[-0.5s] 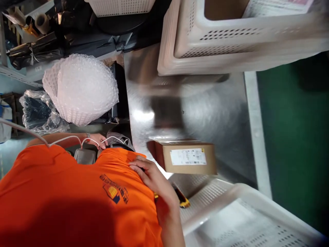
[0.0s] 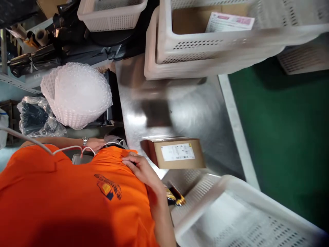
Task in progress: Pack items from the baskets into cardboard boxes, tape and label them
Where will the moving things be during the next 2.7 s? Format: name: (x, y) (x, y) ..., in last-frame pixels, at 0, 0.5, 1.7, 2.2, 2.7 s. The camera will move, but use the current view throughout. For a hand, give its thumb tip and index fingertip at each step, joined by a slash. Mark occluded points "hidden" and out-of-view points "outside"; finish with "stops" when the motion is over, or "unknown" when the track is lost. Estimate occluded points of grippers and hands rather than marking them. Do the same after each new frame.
right hand: (123, 159)/(120, 163) (122, 159)/(118, 162) (121, 158)/(117, 160) (122, 157)/(119, 157) (125, 150)/(120, 152)

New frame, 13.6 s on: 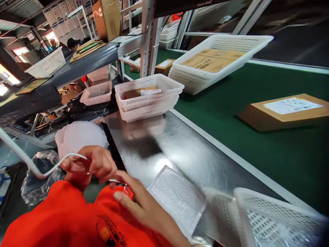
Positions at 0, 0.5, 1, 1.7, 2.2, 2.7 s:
right hand: (114, 191)/(108, 178) (104, 193)/(100, 201) (123, 201)/(113, 210) (107, 212)/(105, 226) (117, 197)/(113, 208) (117, 193)/(115, 207)

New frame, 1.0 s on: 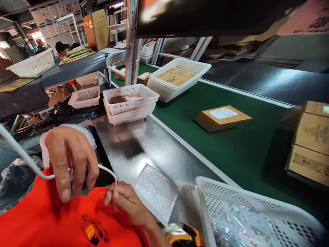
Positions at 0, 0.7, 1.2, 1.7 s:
left hand: (33, 170)/(69, 196) (19, 191)/(61, 185) (85, 182)/(99, 178) (93, 189)/(111, 173)
right hand: (113, 193)/(104, 206) (99, 205)/(97, 222) (108, 191)/(103, 204) (107, 187)/(105, 202)

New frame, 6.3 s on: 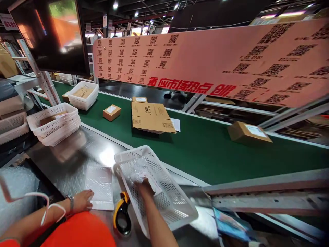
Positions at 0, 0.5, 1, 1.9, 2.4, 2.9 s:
white bubble wrap pouch: (99, 187) (99, 190) (98, 192) (93, 178) (88, 178) (86, 179)
clear plastic bag of items: (141, 172) (136, 174) (144, 183) (143, 191) (145, 190) (153, 182)
right hand: (137, 181)/(143, 179) (135, 170)/(143, 164) (146, 180)/(149, 176) (141, 203)/(144, 194) (154, 194)/(157, 190) (165, 191)/(164, 192)

